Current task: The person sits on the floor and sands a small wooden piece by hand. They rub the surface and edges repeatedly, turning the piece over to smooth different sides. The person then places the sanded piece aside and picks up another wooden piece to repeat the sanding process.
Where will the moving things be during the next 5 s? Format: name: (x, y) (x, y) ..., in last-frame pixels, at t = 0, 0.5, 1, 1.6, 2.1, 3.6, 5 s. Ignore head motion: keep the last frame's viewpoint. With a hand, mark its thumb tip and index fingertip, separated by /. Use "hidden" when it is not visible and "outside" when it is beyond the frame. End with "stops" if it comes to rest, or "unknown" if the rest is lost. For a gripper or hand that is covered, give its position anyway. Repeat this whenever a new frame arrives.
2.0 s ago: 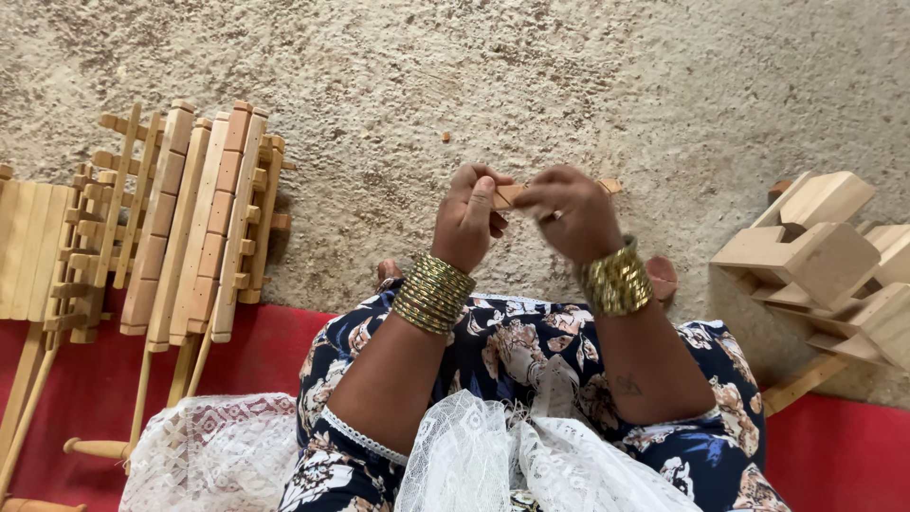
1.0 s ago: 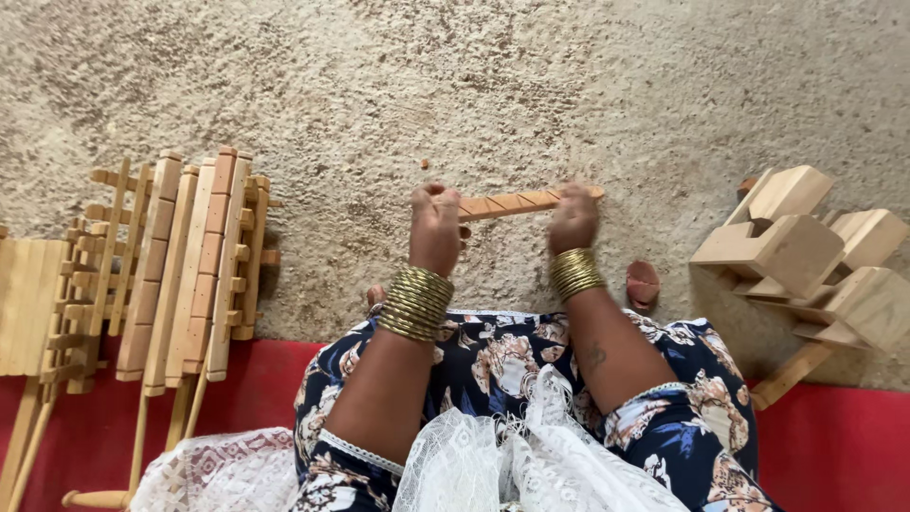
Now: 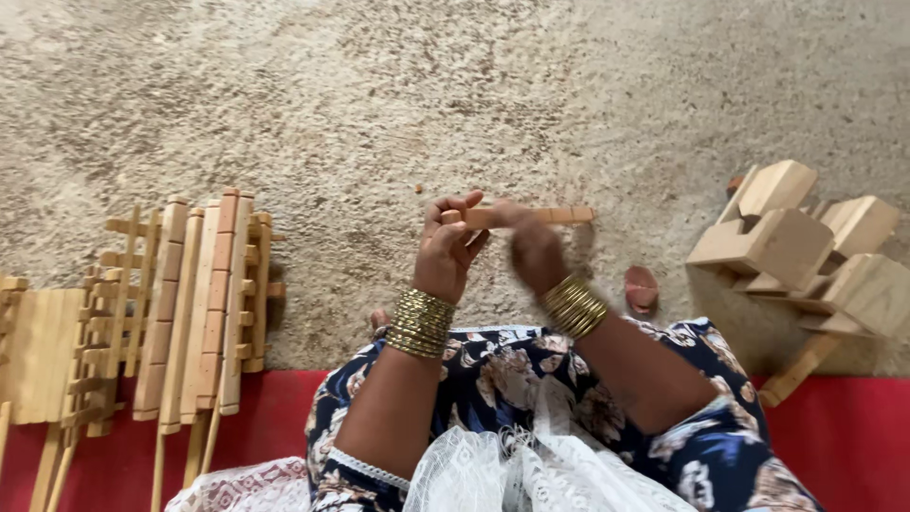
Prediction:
grooved wooden stick: (518, 216) (509, 222) (508, 213) (511, 192) (519, 218) (519, 229) (608, 131)
small sandpaper piece: hidden (517, 227) (501, 243) (506, 241) (572, 224) hidden hidden
left hand: (460, 225)/(458, 204) (447, 216)/(445, 212) (444, 202)/(446, 204) (419, 194)/(423, 190) (460, 210)/(462, 202) (474, 249)/(464, 249) (531, 230)/(524, 225)
right hand: (509, 213)/(493, 208) (515, 236)/(522, 203) (500, 242)/(497, 243) (507, 250)/(510, 223) (583, 213)/(565, 203) (562, 193)/(544, 203) (597, 181)/(550, 182)

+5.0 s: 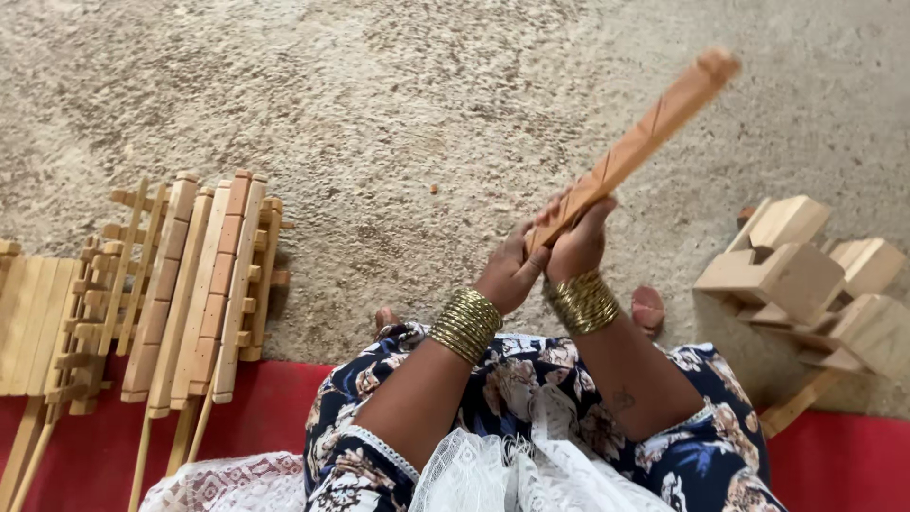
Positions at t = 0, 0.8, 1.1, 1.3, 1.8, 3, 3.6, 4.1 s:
grooved wooden stick: (630, 151) (619, 201) (526, 185) (575, 219) (510, 182) (596, 261) (504, 155) (456, 141)
left hand: (544, 242)/(535, 236) (556, 280)/(557, 264) (505, 249)/(514, 253) (546, 277)/(547, 269) (487, 230)/(505, 247) (555, 281)/(568, 313) (474, 225)/(493, 229) (474, 197)/(499, 200)
right hand: (615, 199)/(567, 195) (625, 163)/(638, 158) (490, 222)/(540, 183) (572, 196)/(619, 165) (505, 209)/(537, 171) (680, 157)/(666, 161) (487, 213)/(512, 196) (477, 247)/(499, 208)

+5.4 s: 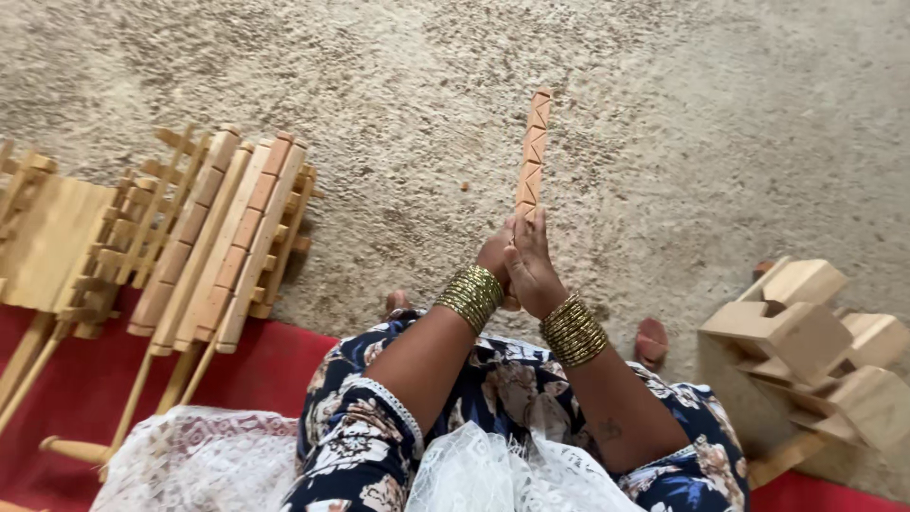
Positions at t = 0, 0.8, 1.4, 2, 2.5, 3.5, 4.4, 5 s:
grooved wooden stick: (528, 196) (532, 210) (504, 203) (532, 222) (591, 280) (482, 180) (473, 173) (471, 166)
small sandpaper piece: hidden hidden hidden hidden (646, 227) (525, 289) (508, 284) (503, 291)
left hand: (530, 231)/(530, 240) (529, 252)/(521, 251) (513, 228)/(513, 236) (530, 258)/(523, 260) (561, 292)/(577, 314) (490, 178)/(511, 197) (475, 185)/(494, 202) (463, 191)/(498, 204)
right hand: (509, 238)/(522, 203) (528, 230)/(537, 199) (495, 238)/(496, 207) (525, 218)/(542, 177) (665, 200)/(651, 205) (519, 288)/(528, 272) (494, 293)/(506, 295) (478, 302)/(494, 296)

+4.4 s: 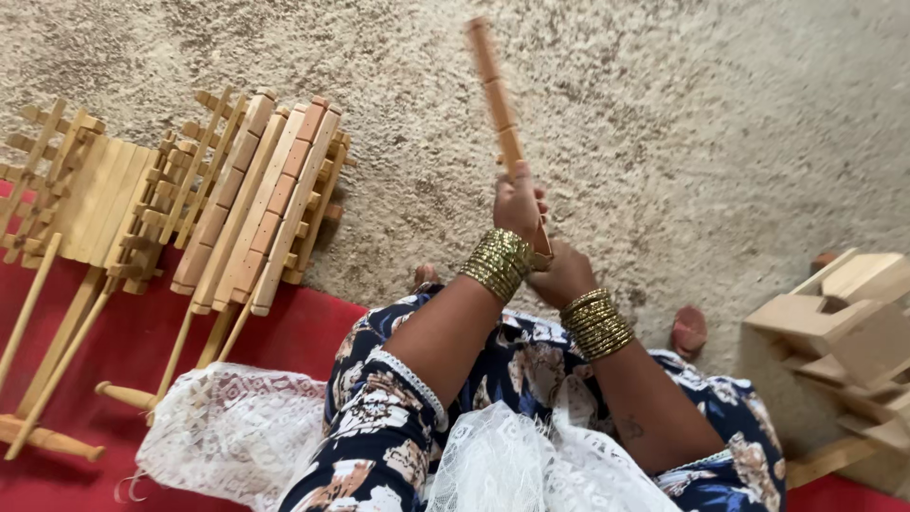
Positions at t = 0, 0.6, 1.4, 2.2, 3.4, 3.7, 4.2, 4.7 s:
grooved wooden stick: (510, 145) (509, 137) (596, 209) (579, 207) (609, 288) (564, 194) (487, 131) (567, 145)
left hand: (512, 158)/(531, 176) (499, 163)/(535, 178) (602, 221)/(597, 216) (572, 211)/(583, 222) (607, 271)/(608, 286) (542, 190)/(565, 206) (467, 133)/(495, 142) (558, 180)/(569, 193)
right hand: (525, 270)/(537, 273) (509, 279)/(524, 274) (637, 199)/(609, 205) (580, 215)/(606, 196) (724, 184)/(703, 185) (562, 202)/(586, 178) (536, 223)/(508, 247) (586, 216)/(548, 228)

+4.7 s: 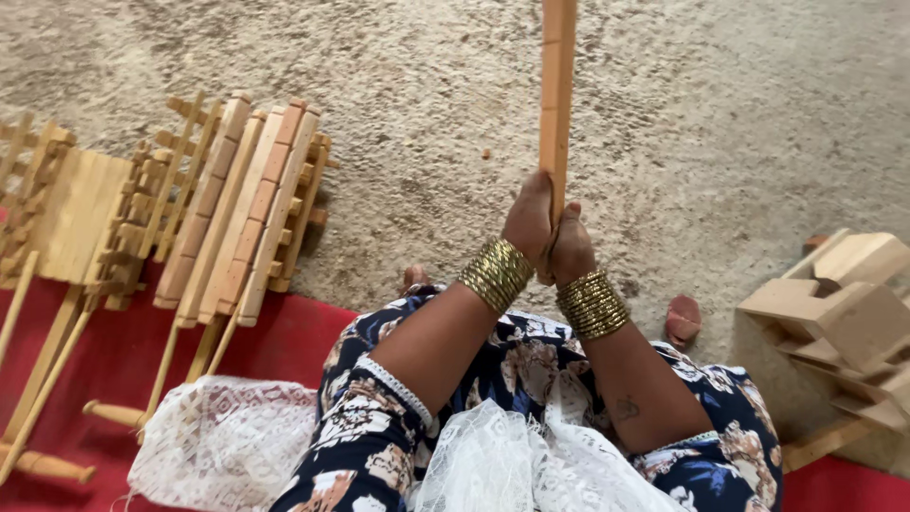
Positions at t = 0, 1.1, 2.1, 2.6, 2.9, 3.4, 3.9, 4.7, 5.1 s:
grooved wooden stick: (553, 135) (636, 227) (579, 185) (508, 128) (514, 148) (507, 133) (508, 138) (499, 164) (569, 200)
small sandpaper piece: hidden hidden hidden (541, 243) (549, 278) (530, 271) (519, 275) (559, 257) hidden
left hand: (545, 171)/(557, 184) (600, 254)/(603, 252) (546, 198)/(558, 235) (516, 150)/(536, 154) (497, 149)/(540, 159) (493, 157)/(539, 179) (485, 152)/(538, 183) (481, 159)/(520, 174) (554, 210)/(569, 233)
right hand: (575, 206)/(538, 220) (701, 175)/(726, 175) (557, 192)/(561, 196) (531, 242)/(553, 226) (529, 285)/(539, 281) (511, 280)/(513, 274) (503, 288)/(509, 283) (581, 217)/(546, 222) (596, 210)/(565, 215)

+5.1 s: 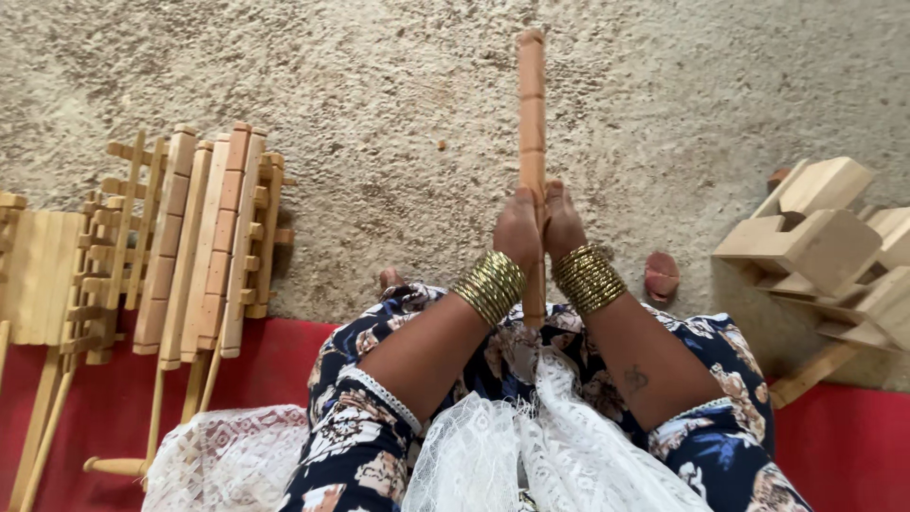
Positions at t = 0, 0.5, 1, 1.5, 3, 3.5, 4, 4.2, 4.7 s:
grooved wooden stick: (532, 176) (523, 183) (518, 198) (574, 231) (537, 147) (435, 135) (463, 110) (448, 109) (456, 126)
small sandpaper piece: hidden hidden hidden (596, 159) (553, 177) (503, 221) (494, 242) (490, 250) (501, 250)
left hand: (518, 189)/(539, 209) (509, 185)/(531, 199) (527, 193)/(539, 207) (566, 223)/(576, 247) (529, 188)/(561, 202) (442, 150)/(466, 158) (455, 144)/(497, 157) (427, 135)/(487, 157) (454, 139)/(485, 154)
right hand: (559, 182)/(532, 192) (537, 198)/(532, 171) (512, 204)/(529, 167) (594, 154)/(612, 123) (547, 182)/(552, 154) (503, 226)/(505, 229) (493, 237)/(525, 187) (485, 263)/(487, 252) (486, 257)/(492, 244)

